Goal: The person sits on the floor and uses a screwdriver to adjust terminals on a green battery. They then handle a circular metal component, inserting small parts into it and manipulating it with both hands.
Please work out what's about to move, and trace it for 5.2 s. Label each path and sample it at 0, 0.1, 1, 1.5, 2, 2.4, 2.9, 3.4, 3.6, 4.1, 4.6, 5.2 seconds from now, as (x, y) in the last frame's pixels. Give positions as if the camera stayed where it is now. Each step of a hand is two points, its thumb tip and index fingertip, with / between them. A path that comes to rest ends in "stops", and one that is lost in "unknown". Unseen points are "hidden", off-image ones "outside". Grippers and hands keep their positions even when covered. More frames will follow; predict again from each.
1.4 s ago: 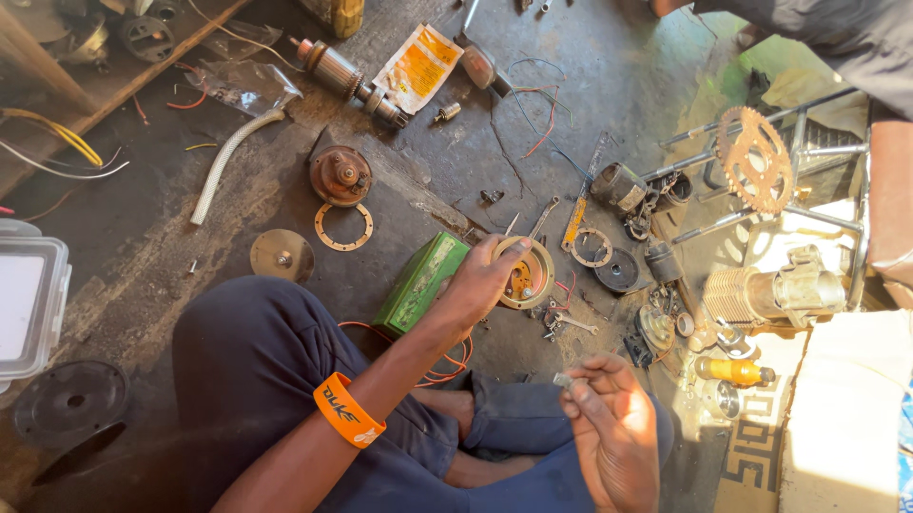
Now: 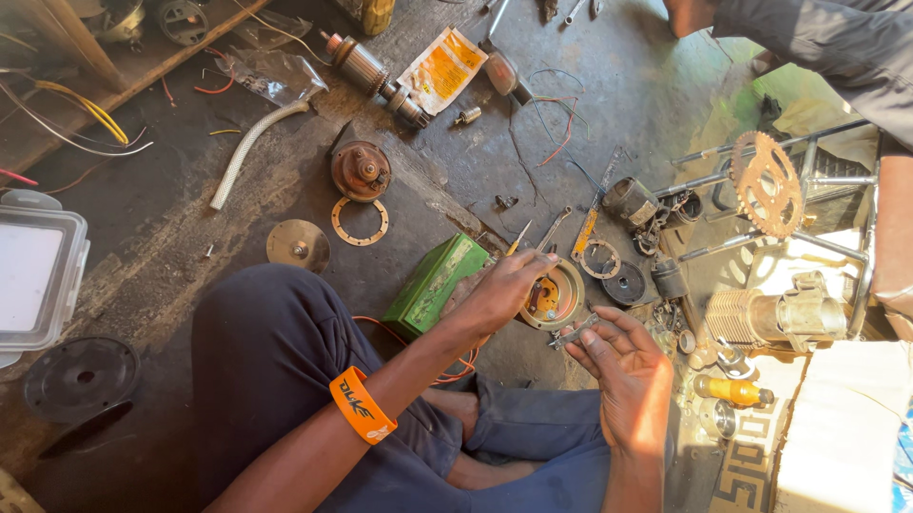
small flat metal strip: (576, 332) (577, 332) (579, 351) (595, 314) (555, 295) (547, 301) (549, 304) (554, 290) stops
left hand: (552, 257)/(558, 275) (552, 257)/(558, 275) (553, 257)/(560, 273) (553, 260)/(559, 275) (555, 263)/(563, 273) (554, 265)/(564, 277) (549, 274)/(563, 271) (553, 294)/(564, 275) (555, 291)/(567, 272) (553, 292)/(567, 272) (555, 293)/(571, 272) (568, 302)/(579, 280)
right hand: (590, 336)/(597, 309) (589, 336)/(595, 309) (591, 358)/(589, 356) (602, 321)/(593, 312) (556, 304)/(560, 272) (556, 306)/(561, 277) (554, 306)/(560, 279) (557, 307)/(563, 276) (558, 306)/(569, 275) (562, 304)/(574, 270) (565, 302)/(574, 272) (578, 299)/(582, 278)

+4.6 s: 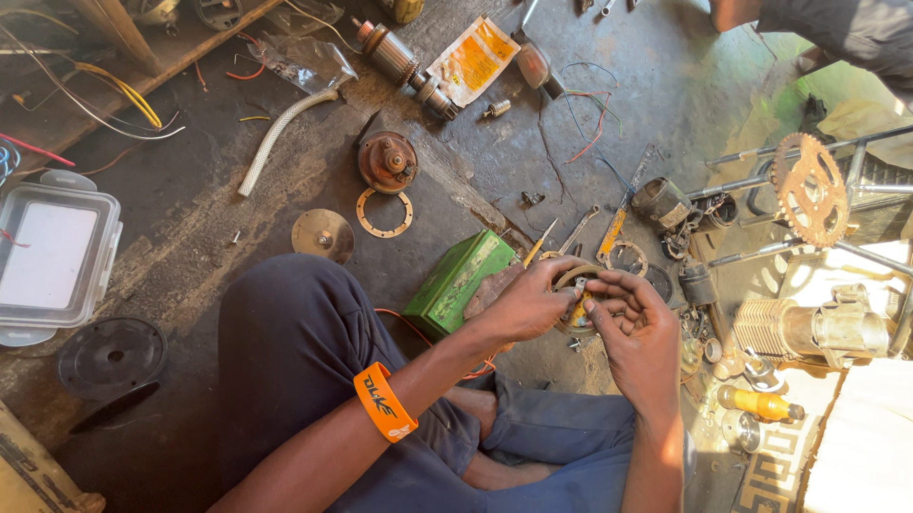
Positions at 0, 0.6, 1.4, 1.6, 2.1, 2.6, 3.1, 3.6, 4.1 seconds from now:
round metal horn housing: (582, 299) (585, 302) (604, 336) (607, 342) (611, 344) (611, 345) (612, 341) (608, 331) (601, 333)
small flat metal strip: (578, 291) (583, 292) (593, 323) (598, 327) stops
left hand: (578, 295)/(596, 274) (591, 304)/(603, 282) (600, 325)/(620, 293) (600, 335)/(628, 306) (605, 330)/(635, 311) (615, 342)/(642, 314) (613, 338)/(644, 310) (607, 326)/(625, 308) (599, 317)/(615, 298)
right hand: (588, 304)/(599, 274) (602, 302)/(607, 280) (655, 305)/(629, 294) (661, 315)/(633, 303) (667, 324)/(637, 310) (654, 334)/(639, 310) (628, 340)/(634, 307) (616, 343)/(627, 320) (598, 340)/(616, 317)

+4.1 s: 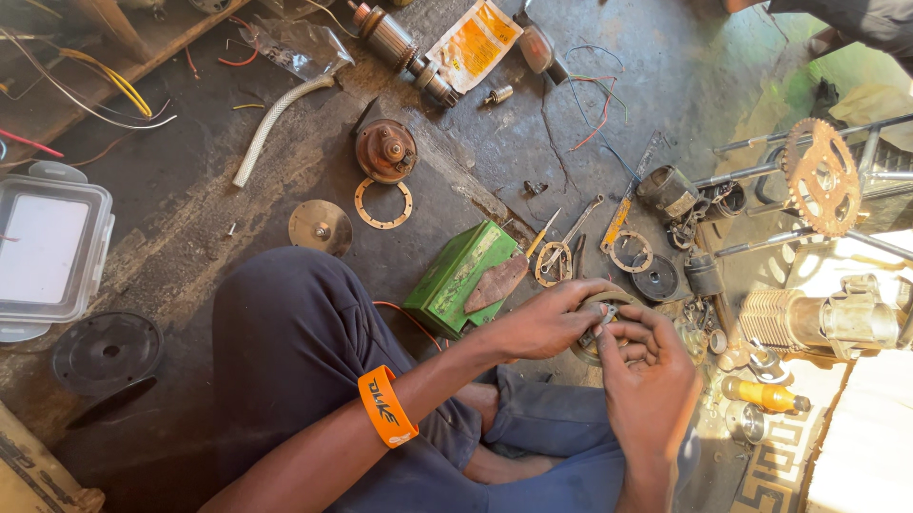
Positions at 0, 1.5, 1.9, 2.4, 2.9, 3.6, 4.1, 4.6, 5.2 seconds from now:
left hand: (603, 309)/(619, 290) (599, 309)/(619, 299) (597, 332)/(605, 325) (596, 338)/(606, 296) (600, 328)/(613, 316) (598, 327)/(615, 317) (601, 325)/(613, 312) stops
right hand: (602, 332)/(621, 309) (596, 339)/(610, 310) (601, 342)/(613, 313) (602, 345)/(615, 314) (595, 342)/(608, 317) (596, 345)/(614, 313) (599, 348)/(618, 318) (597, 347)/(617, 320) (590, 348)/(618, 320)

